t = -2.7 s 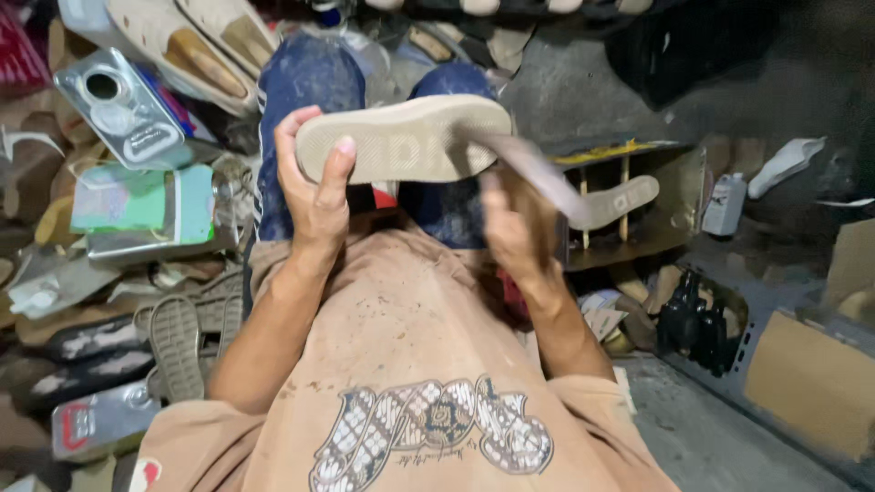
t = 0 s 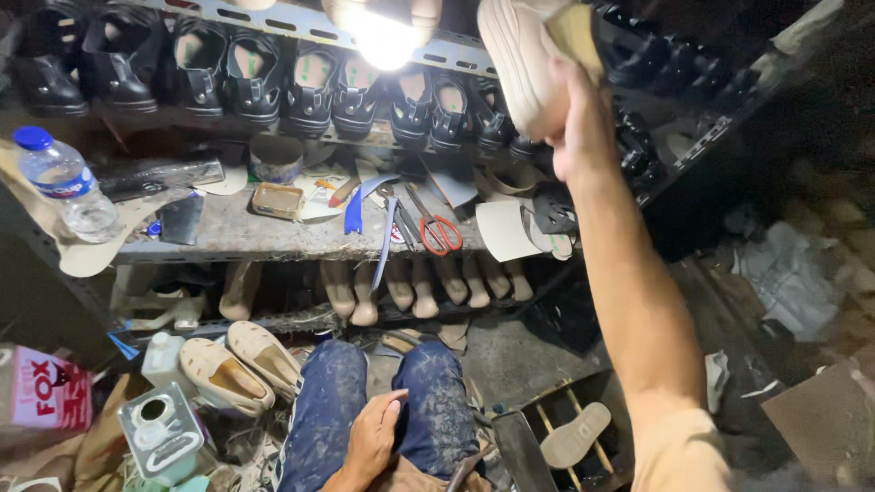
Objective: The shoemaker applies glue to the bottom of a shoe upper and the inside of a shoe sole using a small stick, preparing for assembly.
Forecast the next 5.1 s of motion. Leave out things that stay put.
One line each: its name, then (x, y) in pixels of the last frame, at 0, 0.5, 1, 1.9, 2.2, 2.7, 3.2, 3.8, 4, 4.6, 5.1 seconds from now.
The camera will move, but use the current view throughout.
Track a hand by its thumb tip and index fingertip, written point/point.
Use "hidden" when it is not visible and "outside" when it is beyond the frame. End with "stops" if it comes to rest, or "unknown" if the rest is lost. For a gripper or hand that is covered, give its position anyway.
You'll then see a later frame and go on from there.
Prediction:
beige shoe with sole: (536, 61) (489, 56) hidden hidden hidden hidden hidden hidden hidden hidden hidden
beige waffle-grid rubber sole: (576, 435) (576, 435) (576, 435) (586, 432) (587, 434) (578, 427) (471, 445) (429, 466) (420, 476) (342, 447) (315, 417)
blue and grey strip: (387, 239) (387, 239) (387, 239) (387, 239) (387, 239) (387, 239) (387, 239) (387, 239) (387, 239) (387, 239) (394, 261)
left hand: (398, 408)/(411, 396) (389, 392)/(400, 385) (399, 455)/(393, 442) (404, 456)/(397, 439) (409, 440)/(405, 429) (497, 412)/(491, 376) (468, 440)/(449, 393) (412, 432)/(414, 413) (394, 435)/(406, 421) (282, 418)/(342, 387) (257, 398)/(305, 368)
right hand: (558, 71)/(573, 72) (508, 39)/(513, 35) unknown

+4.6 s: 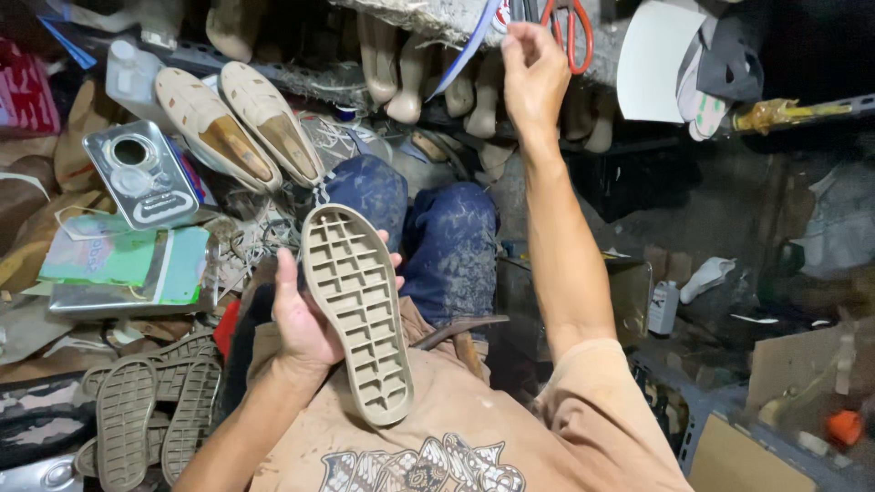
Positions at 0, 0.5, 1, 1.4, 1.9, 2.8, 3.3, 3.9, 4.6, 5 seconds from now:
beige waffle-grid rubber sole: (355, 312) (313, 248) (330, 305) (355, 370) (348, 367) (297, 341) (252, 325) (286, 303) (367, 332) (374, 357)
blue and grey strip: (468, 49) (475, 44) (504, 313) (379, 281) (379, 275) (438, 282) (456, 214) (501, 237) (433, 300) (408, 265)
left hand: (283, 260)/(367, 235) (249, 227)/(320, 192) (288, 272)/(331, 235) (327, 318)/(369, 286) (324, 326)/(367, 294) (255, 296)/(309, 257) (184, 298)/(244, 251) (217, 281)/(268, 243) (335, 289)/(378, 263) (356, 297)/(402, 280)
right hand: (511, 50)/(510, 40) outside/(533, 4) (509, 263)/(506, 257) (392, 296)/(399, 294) (384, 284)/(395, 283) (499, 234)/(510, 222) (532, 245)/(544, 229) (428, 206)/(427, 206) (435, 299)/(447, 289) (403, 270)/(419, 264)

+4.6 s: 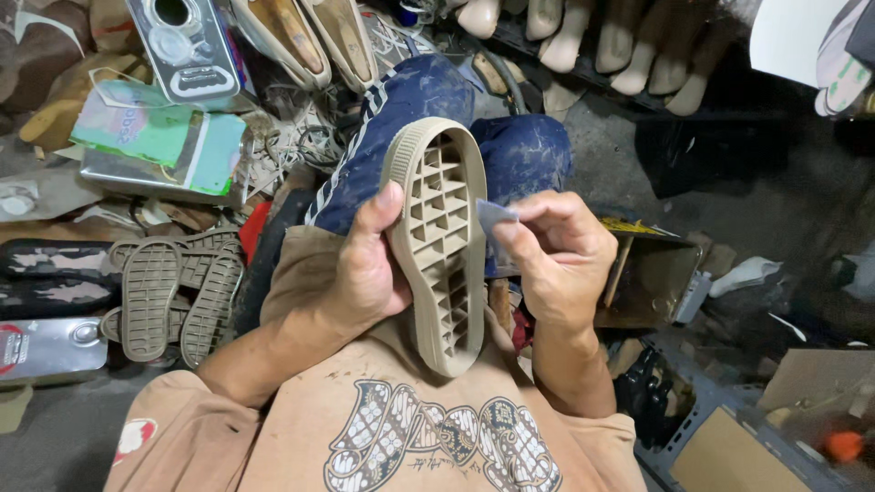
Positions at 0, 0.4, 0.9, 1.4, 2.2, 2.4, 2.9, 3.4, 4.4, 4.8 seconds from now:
beige waffle-grid rubber sole: (437, 246) (445, 271) (445, 273) (419, 240) (404, 235) (407, 234) (378, 213) (371, 216) (365, 201) (359, 200)
blue and grey strip: (498, 232) (483, 185) (496, 179) (468, 190) (444, 186) (453, 173) (422, 192) (414, 185) (408, 175) (407, 174)
left hand: (394, 197)/(442, 179) (419, 209)/(471, 202) (421, 214)/(470, 204) (399, 221)/(425, 162) (401, 247)/(399, 144) (397, 248)/(398, 147) (362, 221)/(361, 146) (349, 219)/(360, 144) (327, 207)/(333, 148) (317, 215)/(327, 154)
right hand: (501, 231)/(517, 223) (478, 188)/(498, 185) (482, 168)/(507, 153) (476, 220)/(477, 191) (446, 202)/(457, 177) (443, 184)/(449, 154) (436, 239)/(445, 203) (427, 249)/(432, 214) (439, 275)/(445, 242) (442, 278)/(451, 245)

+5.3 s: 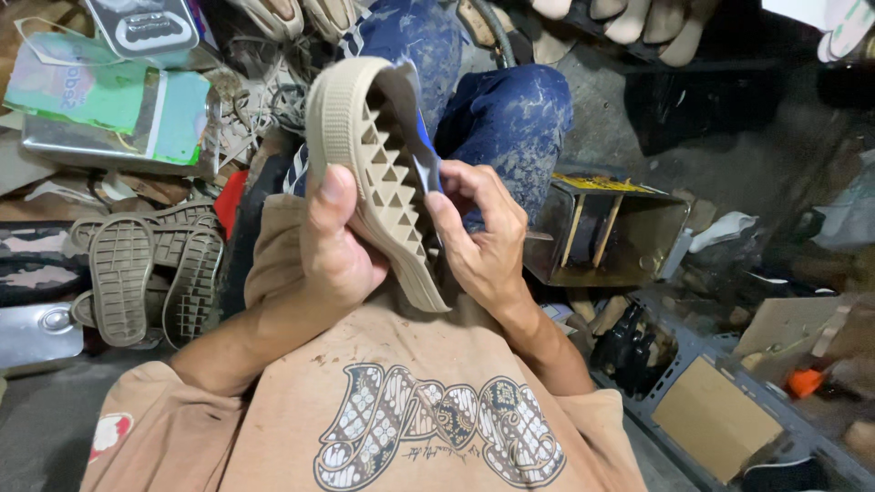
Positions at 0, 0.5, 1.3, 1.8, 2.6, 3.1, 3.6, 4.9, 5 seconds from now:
beige waffle-grid rubber sole: (379, 182) (350, 150) (354, 111) (349, 110) (365, 194) (409, 201) (410, 216) (393, 214) (393, 218)
blue and grey strip: (422, 137) (385, 108) (391, 86) (385, 85) (403, 168) (451, 178) (447, 129) (441, 136) (442, 139)
blue and grey strip: hidden hidden outside outside (515, 158) (515, 174) (441, 193) (413, 186) (412, 190)
left hand: (353, 185)/(367, 123) (288, 134)/(312, 72) (260, 37)/(331, 14) (266, 34)/(312, 8) (297, 138)/(339, 90) (353, 152)/(400, 109) (374, 177)/(415, 143) (365, 180)/(413, 141) (369, 178)/(409, 127)
right hand: (437, 199)/(439, 173) (440, 237)/(448, 191) unknown

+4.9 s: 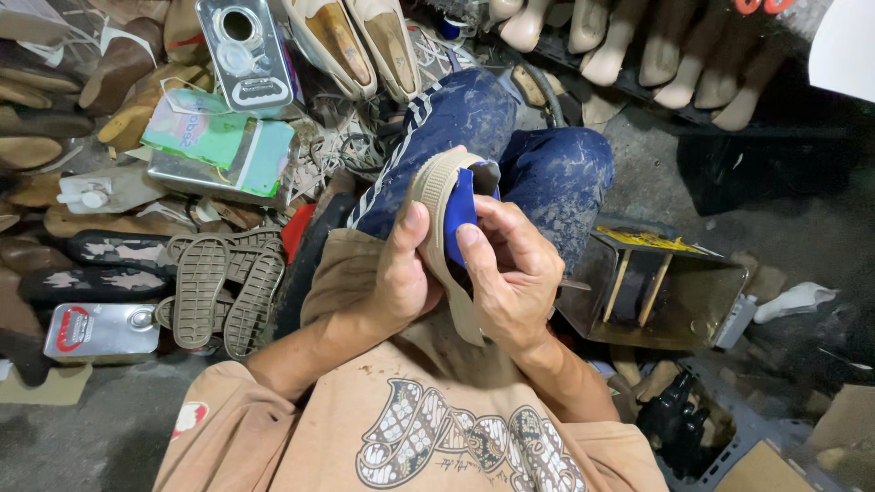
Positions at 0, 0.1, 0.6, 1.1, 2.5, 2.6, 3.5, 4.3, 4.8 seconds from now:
beige waffle-grid rubber sole: (440, 243) (440, 246) (437, 246) (442, 250) (443, 243) (443, 242) (438, 239) (426, 229) (424, 232)
blue and grey strip: (488, 178) (489, 181) (486, 192) (487, 169) (486, 187) (488, 180) (478, 180) (465, 180) (462, 200)
blue and grey strip: (459, 219) (459, 222) (433, 230) (442, 216) (449, 227) (453, 226) (450, 224) (447, 228) (441, 219)
left hand: (419, 211)/(464, 181) (422, 210)/(461, 169) (402, 192)/(473, 178) (405, 170)/(467, 194) (416, 185)/(444, 167) (419, 187)/(444, 156) (412, 175)/(428, 153) (395, 164)/(412, 142) (388, 150)/(429, 141)
right hand: (469, 230)/(469, 207) (466, 233)/(462, 209) (426, 263)/(436, 208) (444, 242)/(435, 192) (462, 268)/(454, 230) (451, 271)/(448, 238) (460, 293)/(458, 276) (453, 314)/(456, 289) (481, 290)/(477, 279)

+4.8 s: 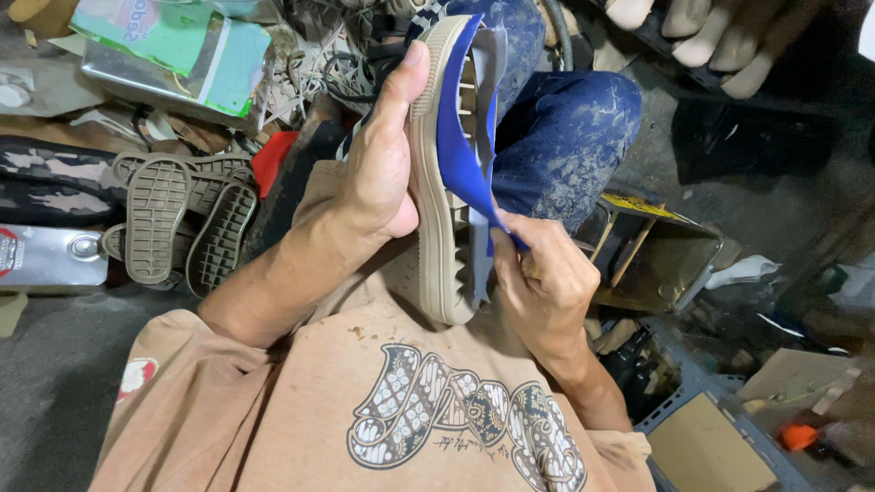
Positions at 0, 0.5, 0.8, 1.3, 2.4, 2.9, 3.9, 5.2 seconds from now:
beige waffle-grid rubber sole: (440, 171) (440, 172) (438, 169) (434, 168) (500, 177) (478, 126) (536, 142) (536, 149)
blue and grey strip: (489, 137) (496, 124) (494, 118) (489, 120) hidden (524, 96) (561, 119) (574, 131)
blue and grey strip: (462, 157) (468, 158) (467, 155) (463, 161) (532, 170) (481, 159) (528, 166) (525, 169)
left hand: (411, 62)/(454, 59) (418, 73)/(456, 60) (418, 75)/(459, 64) (413, 70)/(461, 65) (495, 152)/(505, 66) (410, 111)/(456, 52) outside (539, 150)/(516, 153)
right hand: (500, 243)/(498, 230) (479, 250)/(480, 230) (473, 255)/(473, 237) (472, 282)/(471, 241) (488, 211)/(497, 216) (505, 241)/(614, 117) (618, 194)/(695, 143) (682, 330)/(640, 234)

